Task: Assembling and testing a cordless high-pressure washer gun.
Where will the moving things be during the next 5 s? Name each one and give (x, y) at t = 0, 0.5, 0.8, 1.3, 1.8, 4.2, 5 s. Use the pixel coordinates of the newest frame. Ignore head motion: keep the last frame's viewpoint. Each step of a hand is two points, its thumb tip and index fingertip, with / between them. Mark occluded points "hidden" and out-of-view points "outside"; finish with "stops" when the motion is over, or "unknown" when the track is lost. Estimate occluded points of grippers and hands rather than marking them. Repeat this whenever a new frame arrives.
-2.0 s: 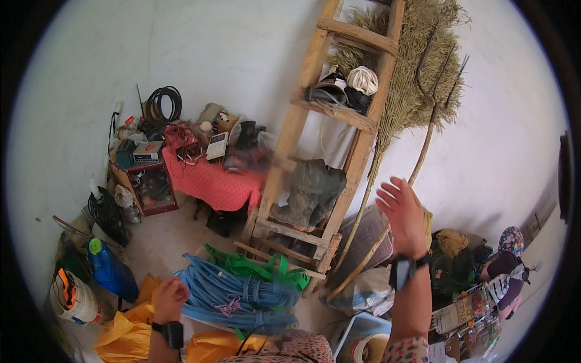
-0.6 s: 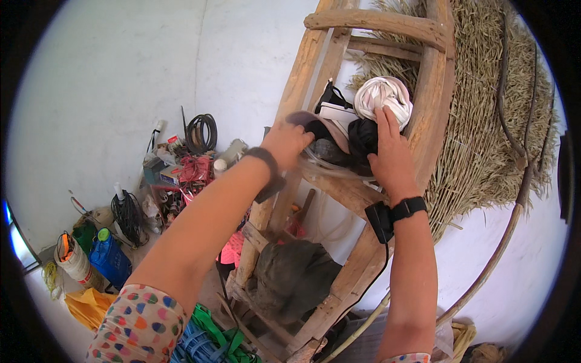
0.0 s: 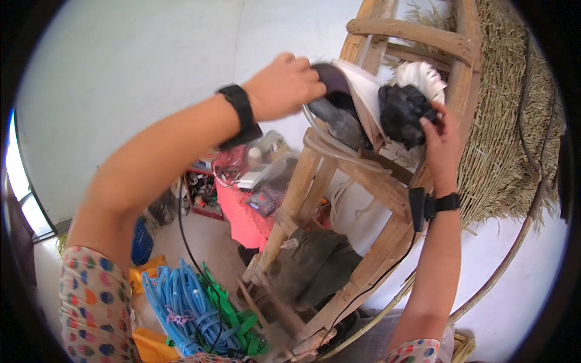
black cordless washer gun: (340, 123) (118, 176) (70, 196) (46, 243) (45, 269) (88, 306) (72, 318)
clear plastic hose: (338, 152) (238, 206) (180, 195) (116, 229) (154, 246) (188, 286) (213, 264)
crumpled black cloth: (405, 114) (336, 168) (286, 188) hidden hidden hidden hidden
mauve cloth cap: (338, 83) (176, 137) (106, 179) (58, 221) (51, 241) hidden hidden
pale pink and black sun visor: (365, 91) (227, 238) (178, 292) (146, 329) stops
left hand: (301, 105)/(314, 96) (83, 135)/(86, 115) (41, 202)/(38, 181) (37, 256)/(33, 241) unknown
right hand: (418, 126)/(426, 108) (355, 154)/(362, 136) (316, 204)/(342, 180) (272, 338)/(276, 333) (306, 224)/(305, 222) (356, 156)/(349, 154) (139, 312)/(145, 315)

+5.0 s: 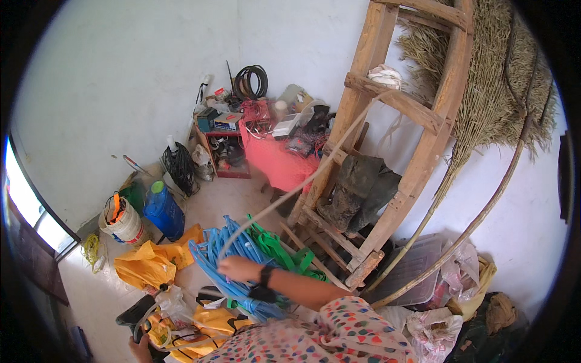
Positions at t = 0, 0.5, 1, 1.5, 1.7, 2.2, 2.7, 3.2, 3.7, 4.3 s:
black cordless washer gun: (136, 314) (120, 351) (142, 361) (117, 311) (110, 286) (151, 257) (189, 236) (136, 241) (119, 247) (93, 309)
clear plastic hose: (281, 200) (298, 208) (299, 161) (248, 124) (248, 182) (256, 190) (284, 164) (262, 165) (266, 168) (348, 235)
left hand: (146, 334)/(143, 333) (137, 357)/(134, 356) (155, 357)/(143, 355) (148, 335)/(127, 325) (122, 315)/(125, 315) (156, 286)/(140, 268) (197, 273)/(175, 253) (146, 276)/(126, 262) (130, 282)/(107, 271) (89, 317)/(83, 317)
right hand: (219, 269)/(223, 272) (397, 122)/(398, 129) (372, 1)/(363, 5) (123, 217)/(113, 194) (128, 315)/(117, 301) (158, 287)/(161, 276) (202, 285)/(178, 258) (309, 154)/(309, 146) (358, 148)/(361, 148) (411, 115)/(411, 110)

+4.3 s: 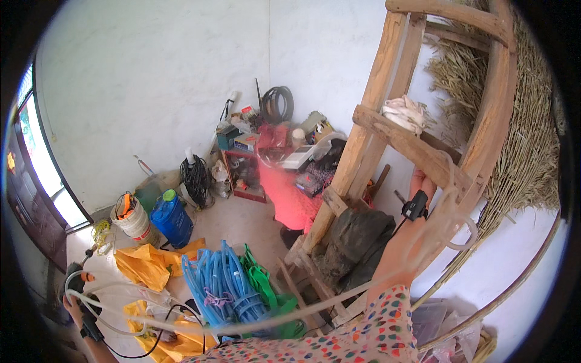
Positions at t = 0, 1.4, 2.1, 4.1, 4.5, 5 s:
black cordless washer gun: (74, 284) (113, 286) (79, 334) (110, 189) (115, 168) (133, 164)
clear plastic hose: (295, 315) (174, 252) (101, 295) (148, 205) (142, 179) (150, 188)
left hand: (68, 289)/(64, 287) (108, 299)/(106, 296) (81, 343)/(78, 343) (102, 202)/(102, 194) (105, 179)/(107, 173) (116, 170)/(119, 164)
right hand: (436, 166)/(437, 159) outside (159, 216)/(158, 219) (216, 252)/(216, 252) (200, 211)/(206, 211) (205, 236)/(212, 236)

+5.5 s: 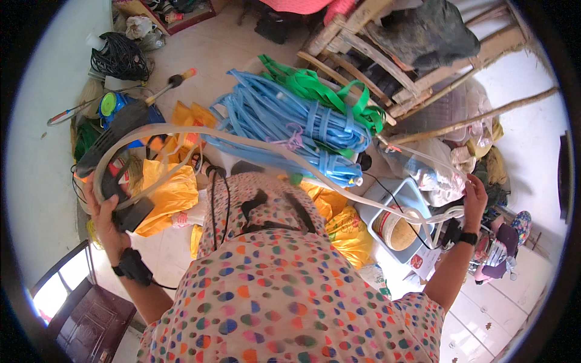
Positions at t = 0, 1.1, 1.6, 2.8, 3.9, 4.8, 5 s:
black cordless washer gun: (118, 134) (62, 164) (31, 178) (89, 13) outside stops
clear plastic hose: (281, 152) (84, 100) hidden hidden outside outside outside
left hand: (108, 200)/(92, 176) (77, 215)/(60, 189) (42, 224)/(32, 206) (87, 3)/(95, 1) outside (95, 3)/(102, 2) (93, 6)/(102, 5)
right hand: (465, 178)/(465, 171) (528, 294)/(542, 274) unknown

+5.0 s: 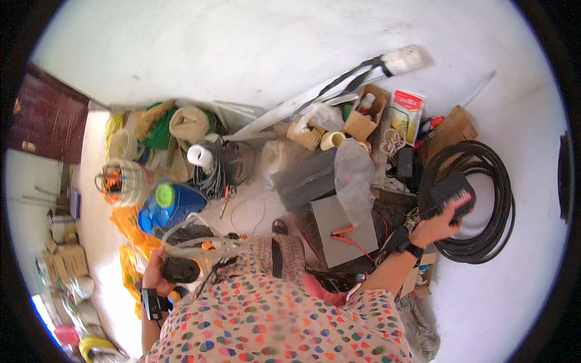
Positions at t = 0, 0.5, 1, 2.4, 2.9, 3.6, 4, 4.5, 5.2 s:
black cordless washer gun: (186, 254) (174, 278) (126, 315) (78, 293) (65, 259) (53, 242) (39, 205) (39, 181) (46, 141)
clear plastic hose: (202, 247) (185, 265) (131, 309) (82, 283) (68, 255) (56, 238) (41, 200) (41, 178) (47, 139)
black and red battery pack: (452, 195) (411, 198) (136, 127) (73, 164) (48, 177) (53, 145) (48, 134) (48, 139) (43, 135)
left hand: (163, 248)/(177, 245) (158, 275)/(167, 271) (125, 323)/(128, 316) (75, 305)/(76, 300) (64, 268)/(66, 265) (52, 248)/(54, 246) (36, 212)/(39, 210) (38, 182)/(39, 180) (45, 136)/(47, 136)
right hand: (447, 193)/(457, 201) (443, 217)/(448, 195) (133, 150)/(151, 112) (70, 165)/(74, 158) (44, 179)/(47, 172) (55, 154)/(54, 141) (47, 141)/(48, 125) (45, 133)/(49, 129) (41, 126)/(46, 122)

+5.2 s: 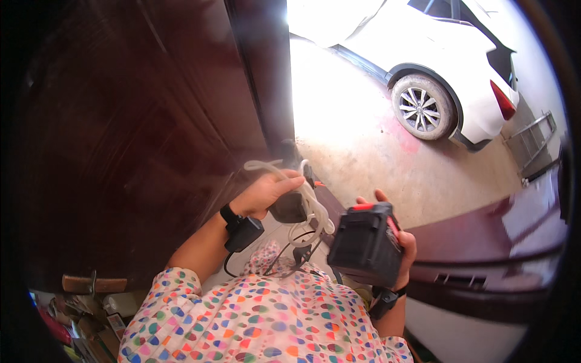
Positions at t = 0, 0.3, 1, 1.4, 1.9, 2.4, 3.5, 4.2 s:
black cordless washer gun: (294, 198) (282, 166) (251, 180) (223, 178) (221, 122) (179, 72) (120, 9) outside
clear plastic hose: (311, 204) (283, 192) (282, 196) (302, 165) (280, 79) (245, 26) (149, 3) outside
black and red battery pack: (366, 245) (297, 252) (361, 257) (417, 269) (399, 71) (303, 3) outside outside
left hand: (301, 177)/(306, 181) (289, 190)/(297, 191) (252, 191)/(258, 175) (218, 185)/(222, 167) (219, 138)/(230, 127) (171, 72)/(166, 72) (129, 8)/(119, 12) outside
right hand: (407, 231)/(383, 192) (316, 241)/(304, 199) (392, 251)/(376, 207) (433, 263)/(421, 237) (400, 68)/(394, 64) outside outside outside

